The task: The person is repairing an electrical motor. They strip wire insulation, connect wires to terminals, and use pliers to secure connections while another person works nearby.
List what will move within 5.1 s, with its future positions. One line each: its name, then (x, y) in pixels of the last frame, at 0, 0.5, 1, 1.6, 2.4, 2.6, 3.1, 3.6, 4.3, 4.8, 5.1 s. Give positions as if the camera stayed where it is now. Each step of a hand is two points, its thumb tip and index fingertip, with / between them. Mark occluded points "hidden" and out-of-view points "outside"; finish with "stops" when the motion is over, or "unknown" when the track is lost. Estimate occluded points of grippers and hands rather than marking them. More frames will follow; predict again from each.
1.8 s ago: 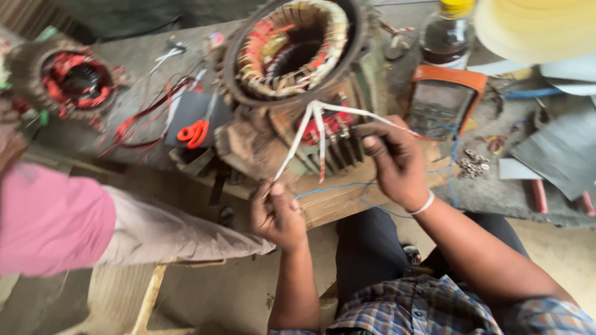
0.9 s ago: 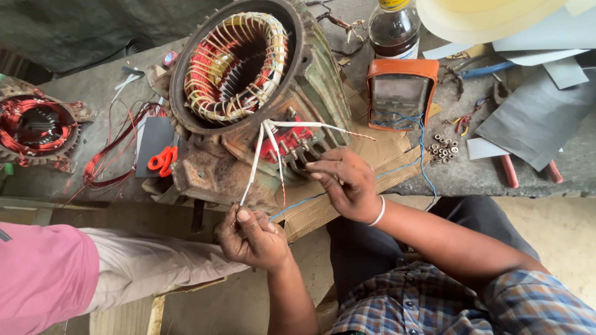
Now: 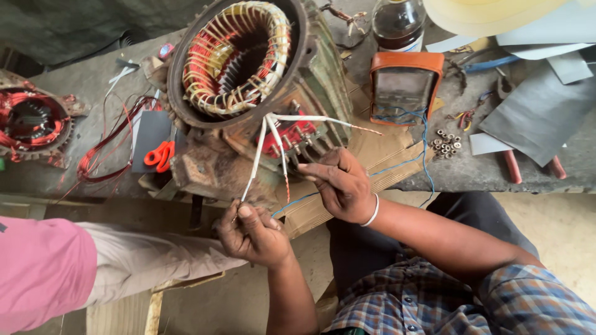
thin blue test wire: (300, 199) (290, 192) (382, 170) (383, 171) (347, 188) (351, 187) (353, 185) (357, 181) (357, 180) (321, 202) (320, 202)
thin blue test wire: (430, 184) (411, 174) (393, 200) (393, 200) (361, 204) (364, 203) (369, 202) (373, 201) (372, 200) (419, 193) (418, 190)
left hand: (243, 208)/(236, 202) (237, 202)/(231, 196) (294, 203)/(291, 196) (292, 203)/(288, 198) (300, 189)/(297, 185) (301, 190)/(298, 187) (301, 189)/(296, 184) (301, 190)/(297, 184) (300, 192)/(297, 187) (299, 200)/(291, 189) (312, 197)/(301, 187)
right hand: (314, 171)/(301, 163) (300, 164)/(282, 154) (303, 194)/(299, 188) (304, 200)/(302, 194) (403, 131)/(403, 118) (410, 129)/(409, 118) (414, 127)/(409, 112) (421, 125)/(424, 103) (411, 140)/(421, 119) (333, 199)/(334, 189) (328, 196)/(328, 187)

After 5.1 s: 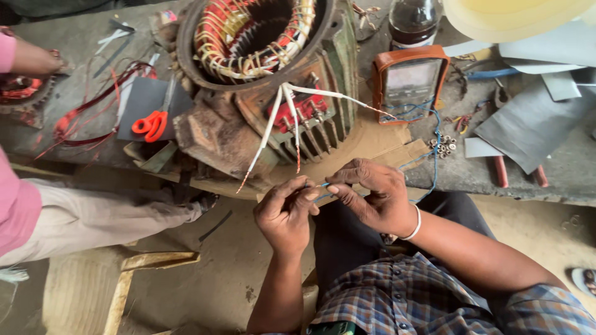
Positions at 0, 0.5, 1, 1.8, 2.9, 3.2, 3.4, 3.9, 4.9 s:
thin blue test wire: (321, 195) (404, 164) (310, 179) (305, 180) (305, 181) (303, 183) (302, 182) (299, 183) (297, 184)
thin blue test wire: (426, 193) (426, 195) (340, 198) (340, 200) (339, 194) (328, 197) (330, 199) (325, 197) (325, 197)
left hand: (312, 190)/(302, 178) (308, 188)/(305, 181) (257, 177)/(250, 168) (241, 198)/(237, 184) (234, 199)/(236, 192) (237, 199)/(240, 190) (235, 197)/(241, 191) (235, 198)/(242, 193) (233, 198)/(235, 191)
right hand: (332, 190)/(334, 180) (323, 190)/(324, 180) (345, 155)/(346, 150) (342, 151)/(342, 145) (322, 131)/(324, 121) (315, 142)/(316, 131) (311, 138)/(311, 125) (305, 150)/(302, 136) (304, 149)/(298, 134)

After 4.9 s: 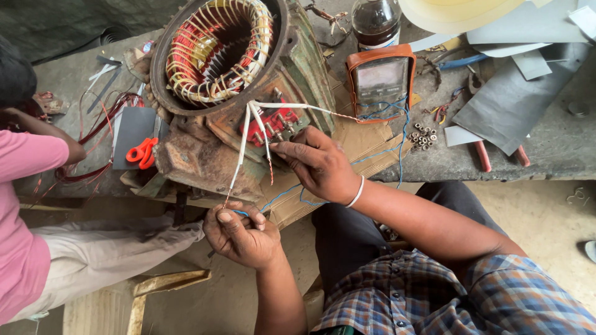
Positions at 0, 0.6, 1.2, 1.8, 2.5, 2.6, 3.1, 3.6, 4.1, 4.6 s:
white sleeved motor lead: (241, 154) (245, 157) (250, 152) (281, 140) (267, 146) (280, 137) (296, 118) (278, 144) (285, 145) (285, 145)
white sleeved motor lead: (266, 140) (266, 140) (266, 140) (266, 140) (248, 137) (238, 137) (239, 134) (241, 137) stops
thin blue test wire: (284, 193) (287, 193) (291, 193) (315, 175) (371, 157) (278, 167) (286, 168) (279, 175) (289, 173) (288, 172)
thin blue test wire: (312, 202) (312, 202) (311, 213) (402, 165) (400, 169) (309, 187) (316, 191) (305, 196) (316, 196) (330, 194)
left hand: (223, 214)/(225, 207) (233, 218)/(237, 207) (253, 219)/(249, 199) (306, 177)/(301, 166) (237, 171)/(236, 157) (215, 168)/(220, 163) (209, 172)/(210, 162) (222, 178)/(219, 168) (234, 185)/(214, 166) (235, 169)/(230, 163)
right hand: (287, 158)/(277, 145) (283, 159)/(276, 145) (282, 172)/(275, 137) (305, 152)/(294, 136) (291, 172)/(278, 162) (297, 153)/(293, 145) (313, 131)/(319, 120) (296, 167)/(285, 155) (319, 165)/(324, 137) (328, 139)/(323, 131)

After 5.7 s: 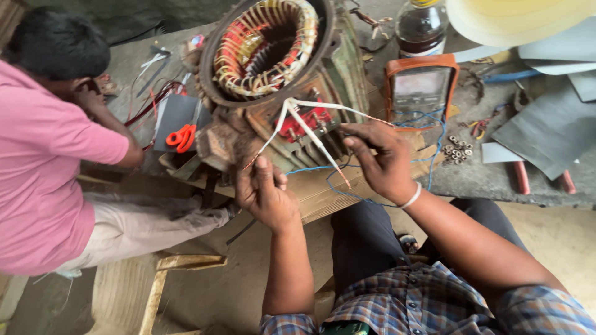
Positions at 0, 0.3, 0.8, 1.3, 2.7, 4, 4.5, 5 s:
white sleeved motor lead: (319, 144) (319, 144) (319, 144) (319, 144) (318, 140) (327, 134) (310, 137) (315, 144)
white sleeved motor lead: (341, 107) (341, 107) (341, 107) (341, 107) (334, 121) (340, 96) (339, 97) (343, 110)
thin blue test wire: (317, 168) (311, 169) (310, 170) (308, 171) (351, 167) (318, 168) (342, 164) (343, 176)
thin blue test wire: (359, 197) (357, 193) (353, 192) (338, 192) (364, 194) (361, 200) stops
left hand: (263, 161)/(258, 158) (255, 162)/(260, 165) (257, 163)/(262, 166) (259, 163)/(262, 161) (335, 156)/(323, 141) (291, 140)/(278, 135) (311, 149)/(308, 139) (293, 171)/(275, 152)
right hand: (347, 139)/(346, 126) (333, 139)/(333, 125) (333, 140)/(331, 130) (327, 147)/(320, 135) (346, 137)/(348, 121) (358, 89)/(355, 107) (360, 92)/(358, 105) (355, 120)/(365, 106)

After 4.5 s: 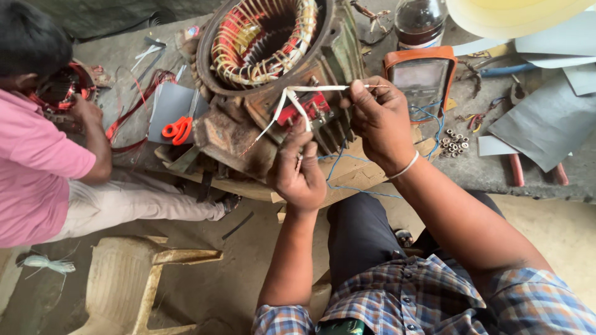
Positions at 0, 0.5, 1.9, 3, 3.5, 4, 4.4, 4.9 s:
white sleeved motor lead: (337, 87) (342, 101) (340, 103) (335, 102) (330, 104) stops
thin blue test wire: (340, 155) (340, 168) (340, 161) (339, 161) (344, 164) (347, 158) (346, 156) (349, 161)
thin blue test wire: (359, 191) (359, 191) (364, 189) (367, 176) (366, 173) (366, 176) (369, 175) (364, 179)
left hand: (309, 140)/(306, 130) (290, 163)/(273, 143) (302, 136)/(295, 133) (306, 144)/(299, 136) (307, 136)/(298, 132) (317, 137)/(309, 130) (317, 128)/(310, 121) (313, 149)/(300, 141)
right hand: (358, 84)/(355, 97) (353, 112)/(363, 98) (374, 124)/(375, 113) (373, 105)/(372, 101) (368, 107)/(367, 106) (370, 108)/(370, 105) (369, 108)/(368, 107) (367, 120)/(372, 113)

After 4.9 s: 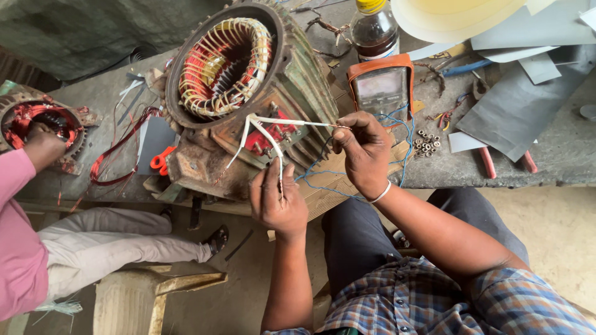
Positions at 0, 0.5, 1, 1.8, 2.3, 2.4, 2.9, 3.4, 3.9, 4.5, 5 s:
white sleeved motor lead: (302, 122) (304, 118) (304, 117) (301, 121) (303, 116) (303, 114) (303, 116) (302, 112) (305, 105) (307, 115) (307, 115)
thin blue test wire: (324, 172) (317, 181) (317, 179) (319, 180) (316, 179) (315, 179) (316, 176) (317, 178) (317, 178) (303, 177) (292, 174)
left hand: (289, 165)/(274, 159) (271, 170)/(261, 166) (274, 157)/(264, 155) (279, 174)/(271, 170) (269, 165)/(259, 162) (271, 163)/(261, 160) (267, 167)/(264, 154) (268, 161)/(265, 153) (270, 155)/(266, 149) (248, 169)/(239, 163) (230, 172)/(230, 167)
right hand: (338, 130)/(342, 123) (340, 124)/(345, 119) (340, 122)/(344, 118) (342, 136)/(342, 126) (341, 118)/(343, 114) (342, 114)/(342, 111) (340, 116)/(340, 114) (340, 107)/(340, 107) (344, 102)/(343, 103) (338, 133)/(337, 128) (320, 137)/(318, 129)

